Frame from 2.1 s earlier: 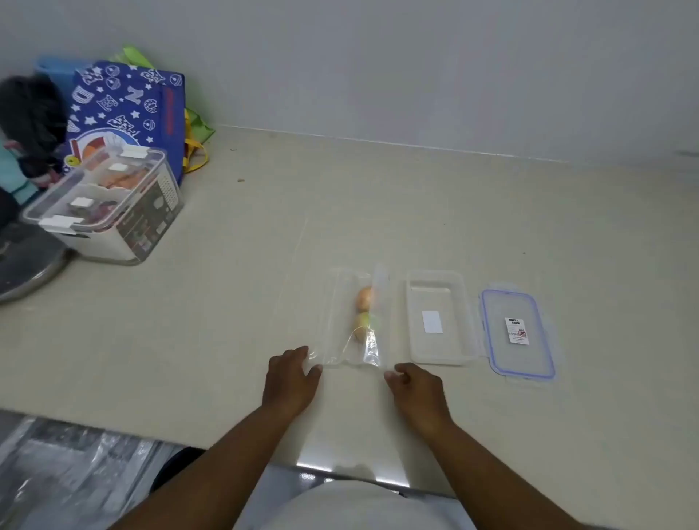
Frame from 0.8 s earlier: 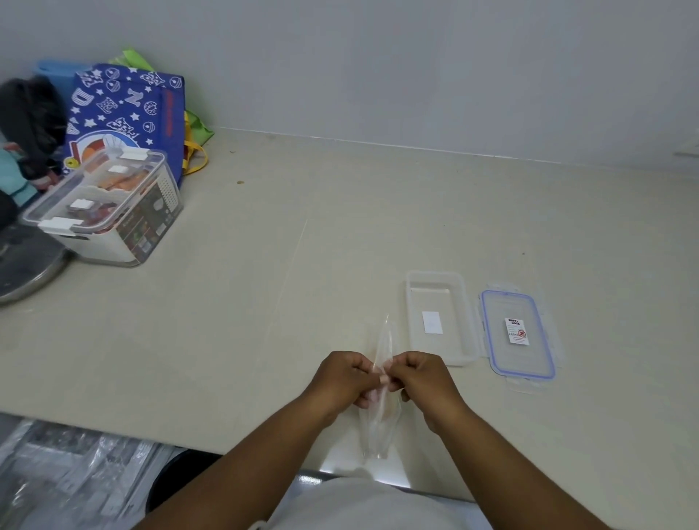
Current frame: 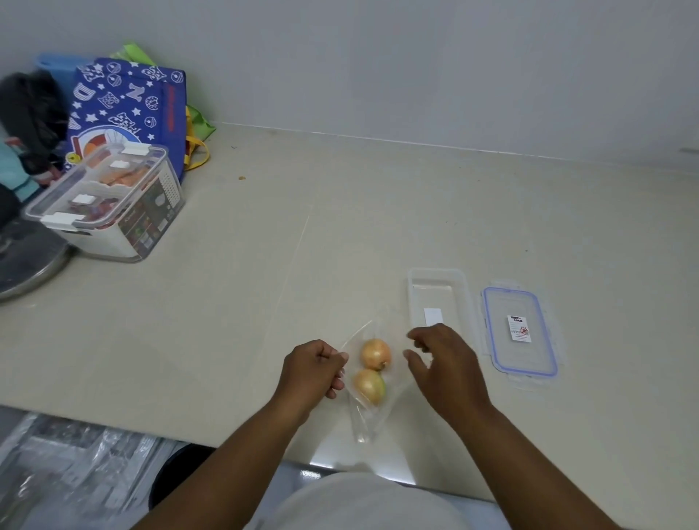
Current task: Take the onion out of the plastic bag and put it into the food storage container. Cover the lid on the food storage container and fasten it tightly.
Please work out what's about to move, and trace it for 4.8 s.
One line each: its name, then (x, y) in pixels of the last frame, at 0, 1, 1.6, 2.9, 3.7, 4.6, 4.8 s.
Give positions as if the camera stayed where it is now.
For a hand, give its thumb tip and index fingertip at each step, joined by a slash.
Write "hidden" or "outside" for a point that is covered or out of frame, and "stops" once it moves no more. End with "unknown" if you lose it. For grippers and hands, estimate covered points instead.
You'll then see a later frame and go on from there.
clear plastic bag: (371, 380) (379, 374) (379, 376) (378, 377) (353, 373) (329, 344) (317, 318)
onion with green patch: (369, 386) (430, 304) (431, 324) stops
golden brown onion: (375, 354) (378, 353) (378, 351) (427, 290) (430, 299) stops
left hand: (344, 356)/(340, 367) (344, 360)/(340, 373) (346, 360)/(341, 372) (340, 366)/(337, 379) (335, 354)/(330, 371) (303, 393)/(302, 357) (293, 353)/(294, 323)
right hand: (404, 357)/(400, 344) (424, 323)/(431, 298) (420, 327)/(426, 314) (424, 298)/(430, 280) (365, 391)/(360, 366) (336, 395)/(342, 356) (324, 360)/(329, 325)

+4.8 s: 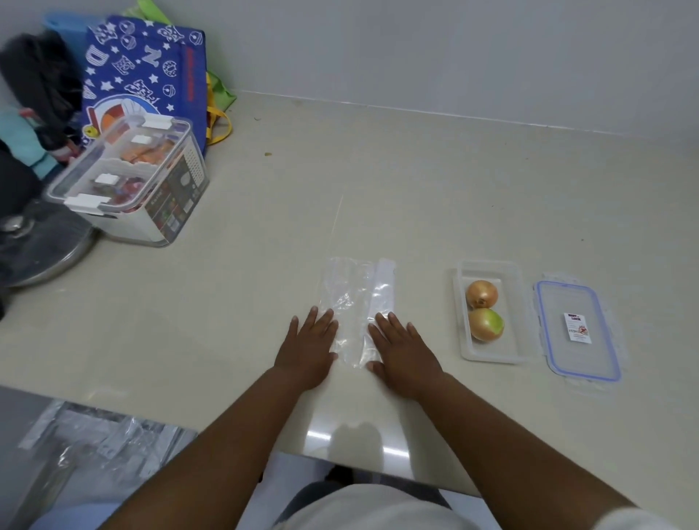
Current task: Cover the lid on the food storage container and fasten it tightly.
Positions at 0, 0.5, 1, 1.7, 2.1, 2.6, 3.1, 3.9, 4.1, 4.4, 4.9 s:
blue-rimmed container lid: (578, 330) (578, 330) (578, 330) (601, 336) (574, 312) (493, 305) (497, 309) stops
left hand: (335, 349)/(333, 316) (341, 341)/(342, 314) (560, 350)/(552, 330) (583, 326)/(552, 315) (549, 303)/(510, 283) (477, 295)/(436, 282) (479, 303)/(444, 292) (483, 307)/(462, 306) (480, 306)/(457, 304) (476, 305)/(460, 304) (477, 305)/(463, 308)
right hand: (369, 358)/(372, 320) (380, 370)/(390, 328) (603, 367)/(611, 353) (618, 346)/(642, 358) (604, 322)/(620, 320) (520, 306)/(537, 303) (523, 311)/(536, 307) (517, 315)/(537, 319) (517, 316)/(531, 317) stops

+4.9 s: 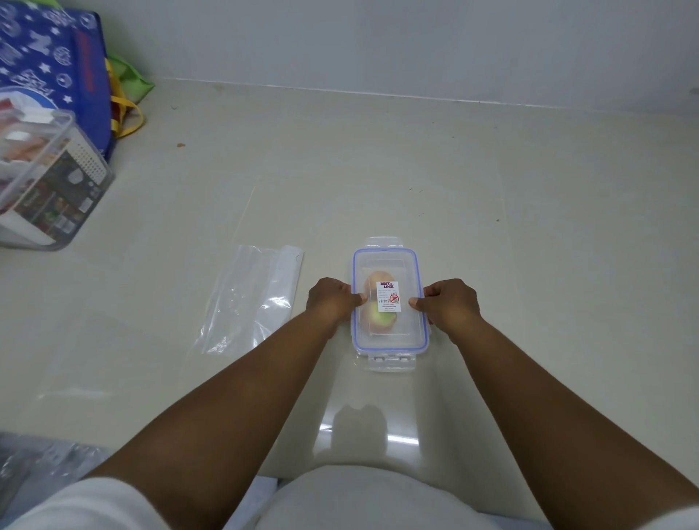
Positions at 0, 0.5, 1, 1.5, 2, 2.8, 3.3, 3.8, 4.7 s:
onion with green patch: (381, 316) (381, 316) (381, 316) (381, 316) (375, 345) (392, 363) (388, 358) (390, 359) (389, 350)
golden brown onion: (378, 285) (378, 285) (378, 285) (378, 285) (369, 303) (326, 343) (338, 334) (342, 349) (349, 350)
clear food storage container: (389, 305) (389, 305) (389, 305) (389, 305) (381, 320) (359, 350) (360, 347) stops
blue-rimmed container lid: (390, 301) (388, 305) (389, 306) (389, 308) (381, 315) (361, 342) (362, 339) (361, 340) (358, 336)
left hand: (367, 296)/(356, 300) (368, 302)/(351, 308) (370, 300)/(353, 310) (370, 303)/(353, 311) (358, 321)/(346, 332) (316, 335)/(292, 336) (315, 332)/(304, 332) (317, 332)/(305, 333) (313, 331)/(299, 338)
right hand: (411, 301)/(423, 306) (409, 307)/(425, 315) (412, 308)/(426, 325) (416, 324)/(429, 324) (414, 318)/(417, 322) (419, 347)/(436, 358) (410, 346)/(426, 361) (412, 346)/(428, 361) (409, 332)/(416, 345)

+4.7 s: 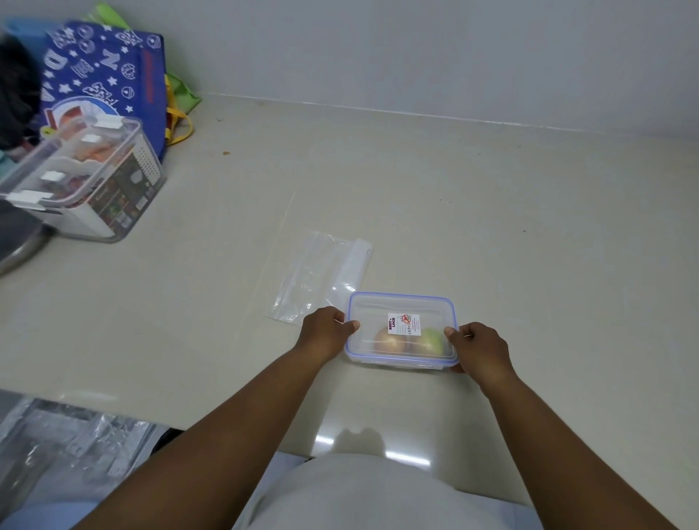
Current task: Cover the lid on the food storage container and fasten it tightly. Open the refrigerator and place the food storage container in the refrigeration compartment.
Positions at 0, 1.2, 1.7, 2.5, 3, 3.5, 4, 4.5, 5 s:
onion with green patch: (429, 342) (477, 440) (495, 436) (497, 443) (497, 443) (497, 443) hidden hidden hidden
golden brown onion: (390, 341) (436, 417) (447, 431) hidden hidden hidden hidden hidden hidden
clear food storage container: (402, 332) (448, 418) (460, 429) (545, 514) (545, 514) (545, 514) hidden hidden hidden
blue-rimmed container lid: (402, 326) (452, 412) (465, 422) (546, 502) (546, 502) (546, 502) hidden hidden hidden
left hand: (357, 322)/(343, 329) (403, 380)/(398, 378) (404, 395)/(384, 370) outside unknown
right hand: (447, 327)/(452, 340) (515, 443)/(509, 448) (525, 443)/(531, 437) unknown

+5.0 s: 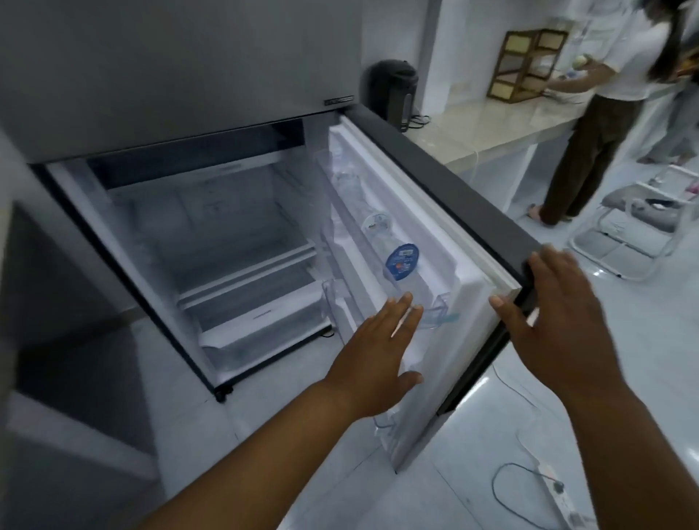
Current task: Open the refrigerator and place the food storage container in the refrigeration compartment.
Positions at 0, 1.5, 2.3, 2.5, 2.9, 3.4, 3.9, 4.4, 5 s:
onion with green patch: hidden outside (194, 276) (217, 266) (230, 254) (229, 252) (219, 245) (219, 245) hidden
golden brown onion: hidden outside (177, 287) (204, 277) (219, 261) (217, 258) (211, 252) (211, 252) hidden
clear food storage container: hidden outside (200, 281) (223, 272) (232, 261) (229, 256) (223, 251) stops
blue-rimmed container lid: hidden outside (195, 273) (220, 266) (231, 256) (229, 252) (223, 247) stops
grey refrigerator door: (410, 279) hidden (323, 259) stops
left hand: (420, 371)/(412, 304) outside (191, 311)/(179, 305) (211, 299)/(200, 290) (217, 275)/(216, 270) (214, 266)/(212, 267) (214, 281)/(203, 279) (248, 320)/(245, 302) (440, 240)/(449, 195)
right hand: (501, 289)/(538, 255) outside (236, 279)/(237, 277) (254, 271)/(256, 272) (254, 251)/(259, 261) (250, 246)/(256, 251) (256, 264)/(265, 265) (300, 334)/(305, 324) (512, 261)/(546, 251)

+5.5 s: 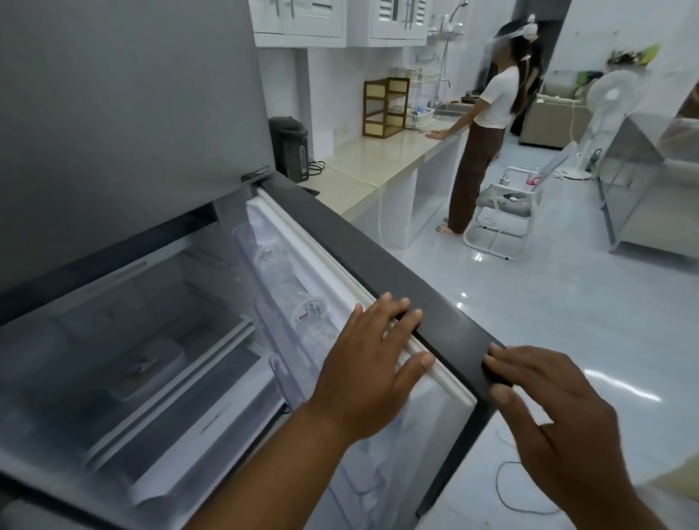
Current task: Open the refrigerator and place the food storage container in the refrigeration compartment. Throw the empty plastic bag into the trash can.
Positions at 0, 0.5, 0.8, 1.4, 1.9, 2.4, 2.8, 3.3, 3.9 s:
grey refrigerator door: (355, 361) (264, 379) (191, 386) (163, 343) (108, 344) (108, 344) hidden hidden hidden
left hand: (426, 351)/(419, 309) (155, 397)/(195, 362) outside outside outside outside unknown
right hand: (499, 379)/(490, 360) (242, 386)/(234, 340) (63, 415)/(76, 349) (0, 412)/outside outside outside unknown

